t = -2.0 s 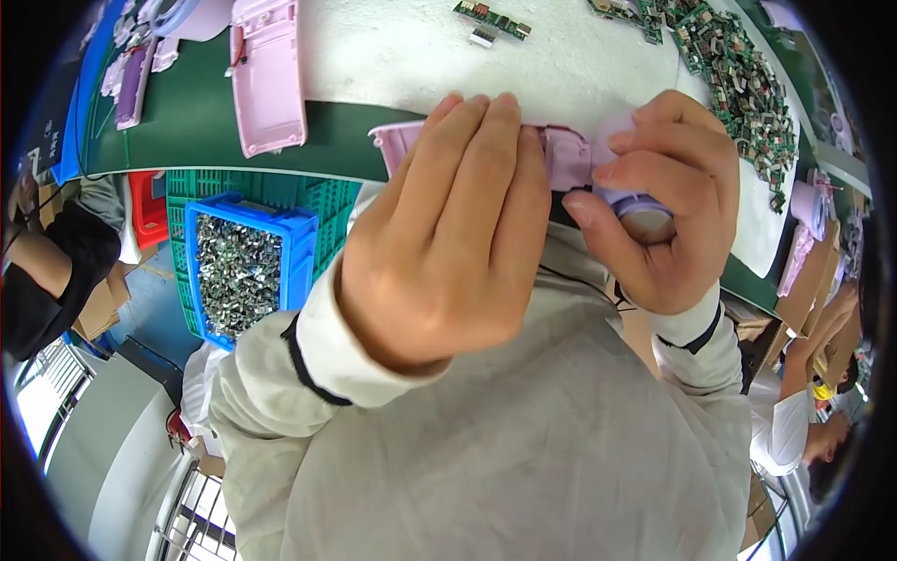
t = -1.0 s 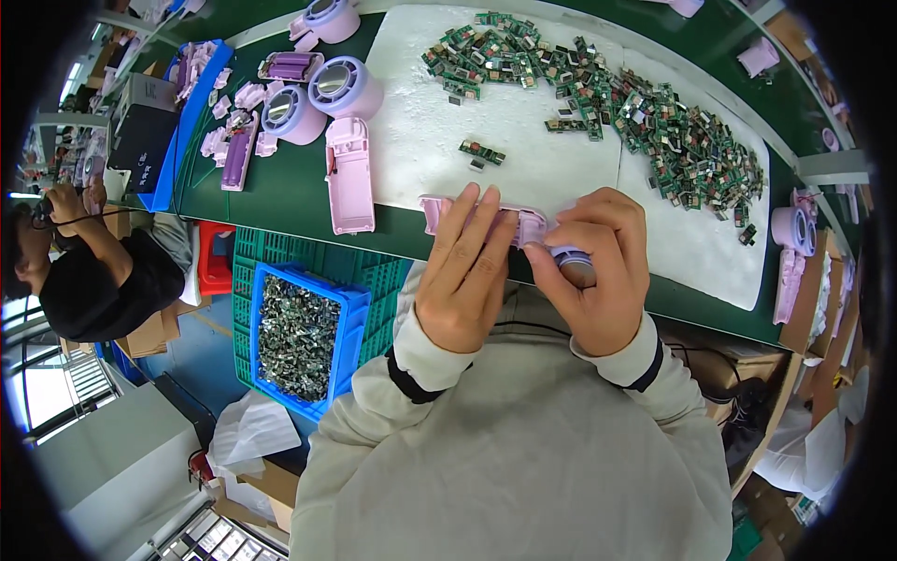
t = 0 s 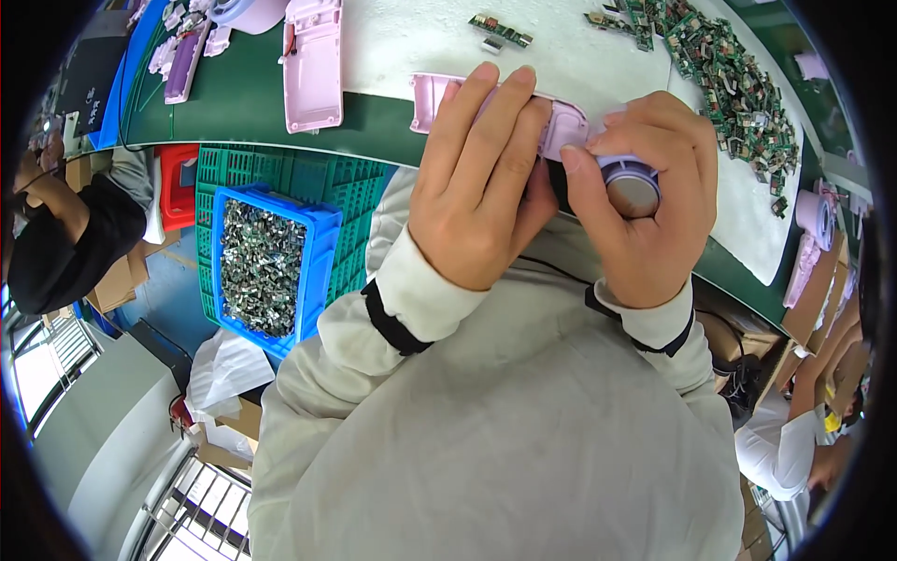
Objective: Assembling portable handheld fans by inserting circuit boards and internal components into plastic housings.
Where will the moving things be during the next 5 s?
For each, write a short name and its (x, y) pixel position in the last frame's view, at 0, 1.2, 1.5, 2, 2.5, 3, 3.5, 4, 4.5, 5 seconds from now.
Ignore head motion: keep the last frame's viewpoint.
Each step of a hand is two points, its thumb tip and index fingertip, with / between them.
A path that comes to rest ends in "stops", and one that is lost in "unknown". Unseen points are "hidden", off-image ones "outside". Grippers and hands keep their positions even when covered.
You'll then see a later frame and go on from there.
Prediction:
pink handheld fan with open handle: (561, 132) (568, 137) (572, 144) (571, 149) (595, 119) (590, 141) (600, 145) (572, 159) (598, 182) (616, 145)
left hand: (525, 164)/(537, 102) (521, 165)/(545, 123) (518, 167)/(547, 118) (509, 168)/(540, 128) (510, 144)/(542, 99) (515, 154)/(539, 128) (546, 158)/(569, 135) (508, 167)/(519, 136) (522, 207)/(544, 164) (555, 166)/(570, 138)
right hand: (576, 155)/(601, 143) (586, 155)/(615, 138) (587, 164)/(614, 143) (585, 168)/(613, 152) (626, 109)/(649, 72) (560, 159)/(565, 125) (568, 176)/(572, 136) unknown

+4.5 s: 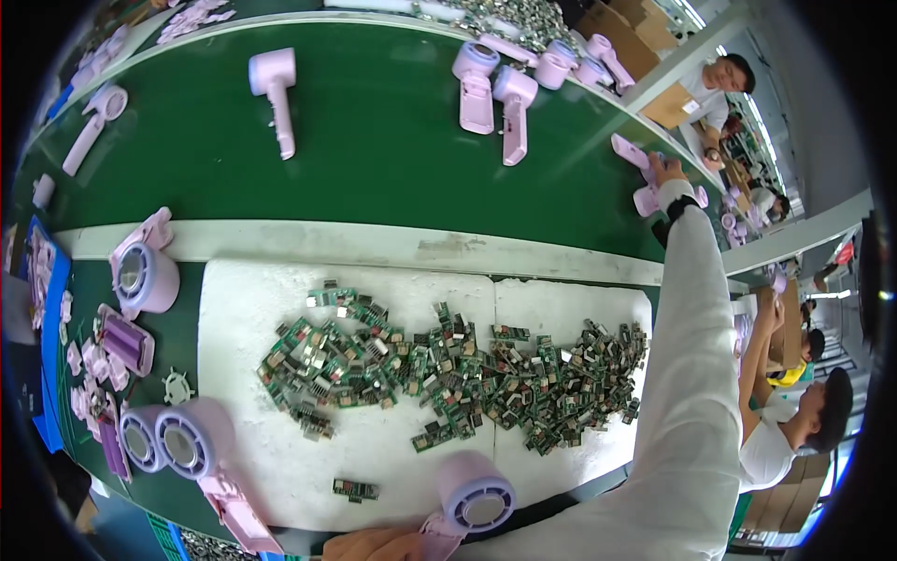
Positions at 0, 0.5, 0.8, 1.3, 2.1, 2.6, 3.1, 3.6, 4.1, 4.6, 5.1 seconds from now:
pink handheld fan with open handle: (455, 516) (459, 501) (457, 504) (459, 506) (457, 504) (452, 509) (445, 494) (443, 489) (461, 506) (462, 502) (462, 510)
pair of pink fan housings: (648, 175) (551, 161) (274, 220) (224, 249) (194, 344) stops
small green circuit board: (356, 489) (356, 489) (356, 489) (356, 489) (356, 489) (356, 489) (356, 489) (356, 489) (356, 489) (395, 494) (410, 517)
left hand: (411, 546)/(414, 534) (422, 516)/(425, 511) (430, 514)/(429, 511) (440, 517)/(435, 511) (416, 514)/(423, 501) (412, 529)/(411, 516) (409, 512)/(403, 501) (413, 505)/(402, 509) (352, 498)/(356, 483) (369, 508)/(375, 489) (403, 522)/(407, 500)
right hand: (639, 153)/(661, 158) (542, 140)/(523, 86) (201, 231)/(211, 157) (160, 258)/(190, 177) (468, 516)/(448, 498) (441, 518)/(434, 507) (436, 507)/(423, 500) (440, 507)/(431, 500) (443, 512)/(443, 504) (448, 509)/(445, 499) (451, 514)/(445, 504)

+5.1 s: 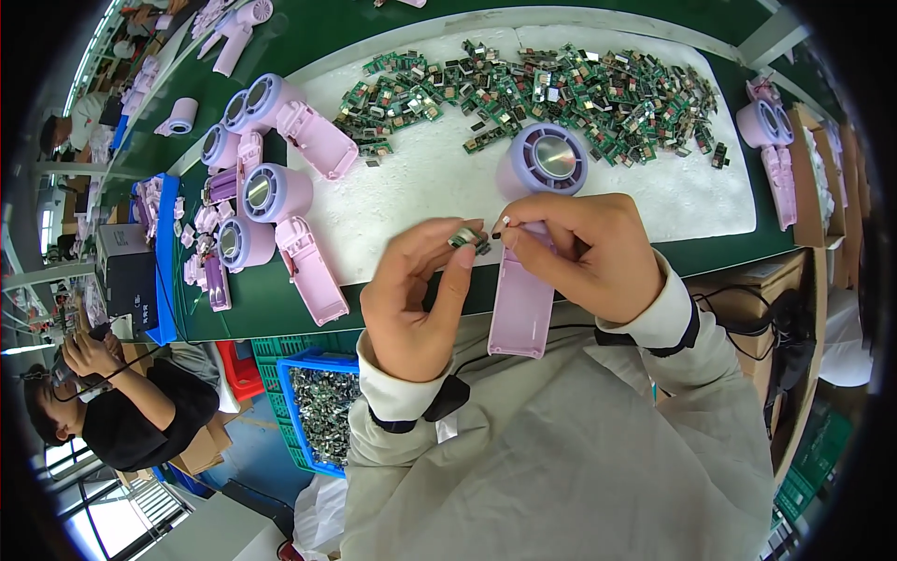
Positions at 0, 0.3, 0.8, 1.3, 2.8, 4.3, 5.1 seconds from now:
pink handheld fan with open handle: (531, 236) (532, 237) (543, 242) (549, 234) (537, 240) hidden outside
pink handheld fan with open handle: hidden hidden hidden hidden outside outside (470, 215)
small green circuit board: (469, 240) (486, 236) (502, 250) (515, 251) (511, 260) hidden hidden
small green circuit board: hidden hidden hidden hidden hidden (492, 191) (444, 261)
left hand: (468, 257)/(465, 219) (472, 255)/(474, 217) (486, 267)/(495, 233) (502, 271)/(510, 237) (494, 282)/(503, 250) (479, 220)/(483, 176) (442, 295)/(434, 260)
right hand: (519, 242)/(509, 226) (518, 240)/(511, 227) (535, 251)/(525, 233) (539, 258)/(528, 226) (532, 274)/(527, 261) outside (563, 289)/(570, 284)

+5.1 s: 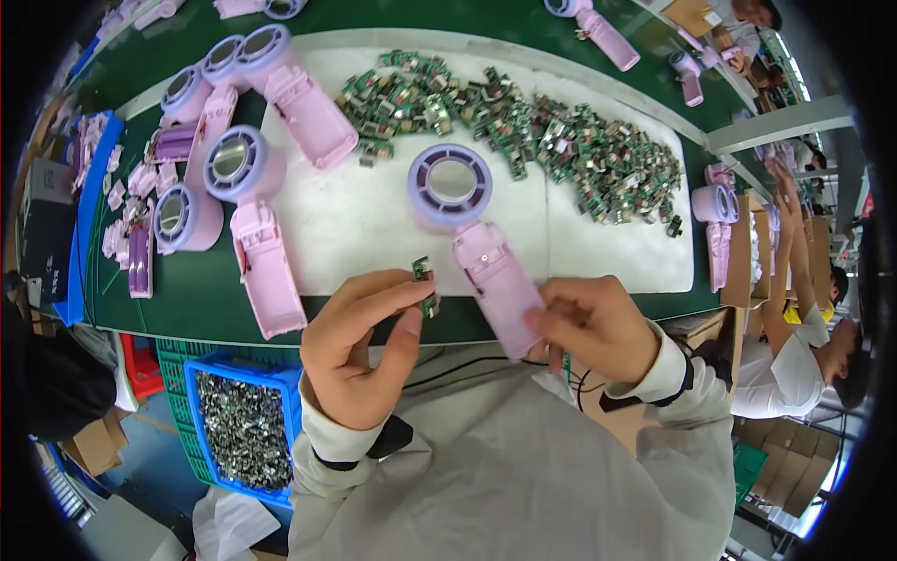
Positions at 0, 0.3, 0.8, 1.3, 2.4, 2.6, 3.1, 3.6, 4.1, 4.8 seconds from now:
pink handheld fan with open handle: (476, 245) (441, 266) (437, 272) (434, 254) (459, 256) (462, 250) (461, 261) (463, 239) (466, 247) (646, 140)
small green circuit board: (425, 286) (405, 330) (433, 371) (393, 256) (425, 268) (427, 257) (425, 265) (433, 254) (440, 269) hidden
left hand: (414, 321)/(418, 284) (404, 345)/(379, 311) (431, 380)/(437, 354) (396, 278)/(387, 237) (411, 293)/(410, 255) (413, 282)/(405, 239) (414, 280)/(417, 242) (415, 274)/(418, 234) (419, 294)/(430, 254) (432, 221)/(430, 158)
right hand: (532, 327)/(533, 322) (462, 299)/(445, 277) (436, 310)/(414, 287) (440, 276)/(429, 260) (437, 285)/(432, 269) (457, 285)/(444, 259) (451, 295)/(439, 273) (474, 261)/(463, 244) (467, 281)/(456, 270) (661, 110)/(634, 91)

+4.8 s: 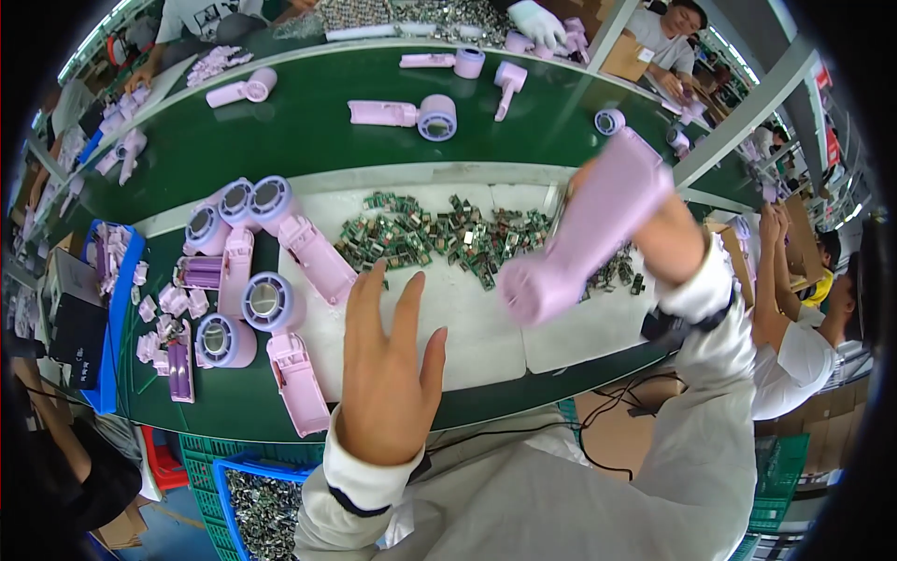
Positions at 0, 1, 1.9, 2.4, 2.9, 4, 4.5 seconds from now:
pink handheld fan with open handle: (586, 229) (663, 161) stops
pink handheld fan with open handle: (411, 115) (411, 115) (454, 353) (443, 350) (455, 359) (462, 363) (468, 369)
small green circuit board: hidden hidden (375, 355) (396, 387) (418, 418) (422, 378) (439, 390)
left hand: (425, 335)/(416, 287) (398, 348)/(410, 313) (374, 371)/(374, 344) (381, 374)/(381, 353) (424, 425)/(414, 397) (416, 391)/(415, 358) (429, 406)/(433, 377)
right hand: (591, 202)/(570, 188) (512, 97)/(526, 94) (506, 334)/(458, 299) (452, 390)/(418, 363) (443, 388)/(431, 373) (448, 379)/(443, 364) (462, 386)/(452, 371)

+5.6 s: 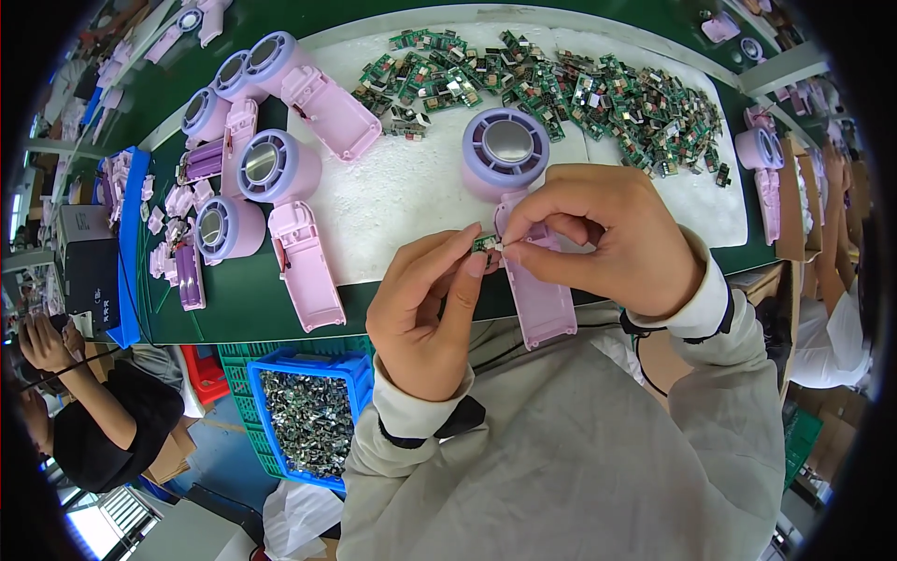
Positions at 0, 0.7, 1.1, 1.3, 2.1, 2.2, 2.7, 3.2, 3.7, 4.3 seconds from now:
pink handheld fan with open handle: (521, 224) (526, 226) (518, 225) (520, 224) (518, 214) (517, 215) (519, 210) (524, 221) (537, 244) (546, 240)
small green circuit board: (486, 247) (482, 243) (476, 245) (475, 241) (475, 243) (474, 243) (478, 238) (488, 250) (508, 271) (522, 267)
left hand: (477, 269)/(472, 227) (474, 266)/(472, 226) (472, 265)/(467, 225) (471, 258)/(467, 218) (471, 255)/(466, 219) (472, 254)/(466, 216) (475, 256)/(469, 215) (476, 268)/(478, 230) (492, 288)/(504, 247) (510, 289)/(520, 251)
right hand: (525, 252)/(510, 232) (520, 242)/(522, 225) (526, 261)/(509, 247) (518, 264)/(501, 247) (529, 263)/(516, 239) (532, 261)/(514, 235) (524, 248)/(513, 231) (519, 259)/(531, 238) (543, 264)/(537, 244) (552, 266)/(548, 246)

